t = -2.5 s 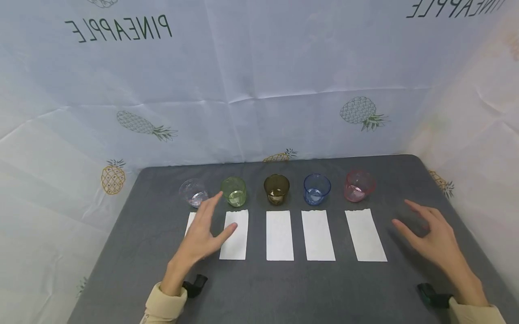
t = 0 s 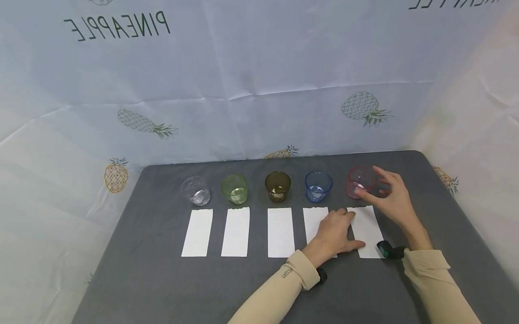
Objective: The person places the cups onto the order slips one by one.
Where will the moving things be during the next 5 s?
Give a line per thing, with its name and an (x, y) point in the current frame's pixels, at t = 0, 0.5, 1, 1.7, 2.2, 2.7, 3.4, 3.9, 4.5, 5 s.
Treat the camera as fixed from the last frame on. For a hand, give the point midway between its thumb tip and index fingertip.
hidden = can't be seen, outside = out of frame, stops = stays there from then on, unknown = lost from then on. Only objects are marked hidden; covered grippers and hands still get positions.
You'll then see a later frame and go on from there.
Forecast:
pink translucent cup: (362, 183) (362, 183) (363, 182) (365, 184) (367, 188) (370, 192) (375, 200) (378, 209) (379, 217) (377, 220)
right hand: (371, 181) (367, 179) (366, 180) (370, 181) (373, 186) (377, 190) (383, 200) (385, 209) (384, 216) (382, 222)

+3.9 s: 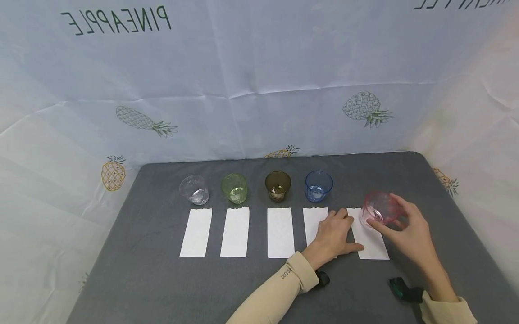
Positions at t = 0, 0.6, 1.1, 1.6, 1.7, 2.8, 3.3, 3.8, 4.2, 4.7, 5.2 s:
pink translucent cup: (379, 210) (380, 218) (378, 221) stops
left hand: (361, 237) (361, 237) (361, 237) (361, 236) (361, 236) (362, 238) (362, 237) (355, 237) (326, 230) (318, 230) (315, 232)
right hand: (386, 210) (384, 218) (383, 223) (382, 224) (382, 223) (377, 222) (378, 221) (378, 222) (379, 222) (388, 203) (359, 183)

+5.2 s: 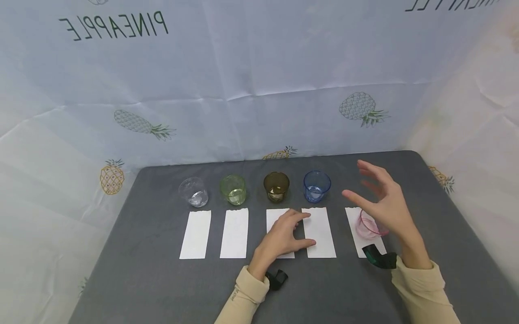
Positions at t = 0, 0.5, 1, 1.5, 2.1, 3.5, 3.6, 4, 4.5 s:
blue translucent cup: (317, 186) (317, 186) (317, 186) (317, 186) (317, 187) (323, 188) (323, 189) (323, 192) (328, 200)
right hand: (356, 182) (332, 176) (322, 180) (320, 183) (319, 183) (323, 186) (324, 187) (324, 191) (329, 200)

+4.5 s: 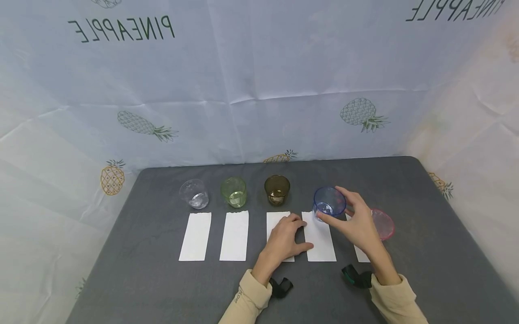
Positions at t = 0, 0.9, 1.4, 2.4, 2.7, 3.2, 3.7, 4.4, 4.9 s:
blue translucent cup: (328, 203) (333, 218) (332, 224) (328, 229) stops
right hand: (329, 203) (333, 219) (332, 227) (327, 230) (325, 230) (323, 229) (324, 230) (324, 229) (324, 214)

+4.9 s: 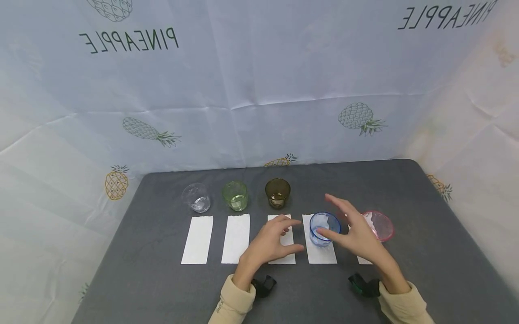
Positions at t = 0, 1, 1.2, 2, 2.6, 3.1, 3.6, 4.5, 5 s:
left hand: (302, 238) (273, 232) (272, 232) (273, 237) stops
right hand: (323, 215) (294, 181) (286, 180) (273, 184) (272, 187) (274, 188) (275, 190) (274, 193) (275, 200)

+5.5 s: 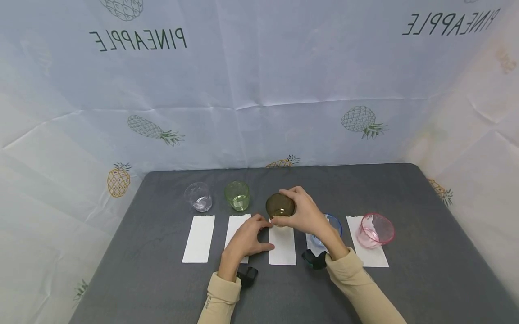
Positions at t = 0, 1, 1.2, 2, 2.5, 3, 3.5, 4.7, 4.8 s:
brown translucent cup: (281, 208) (282, 217) (283, 218) (286, 224) (287, 226) stops
right hand: (277, 207) (277, 217) (278, 220) (281, 227) (283, 229) (281, 231) (279, 230) stops

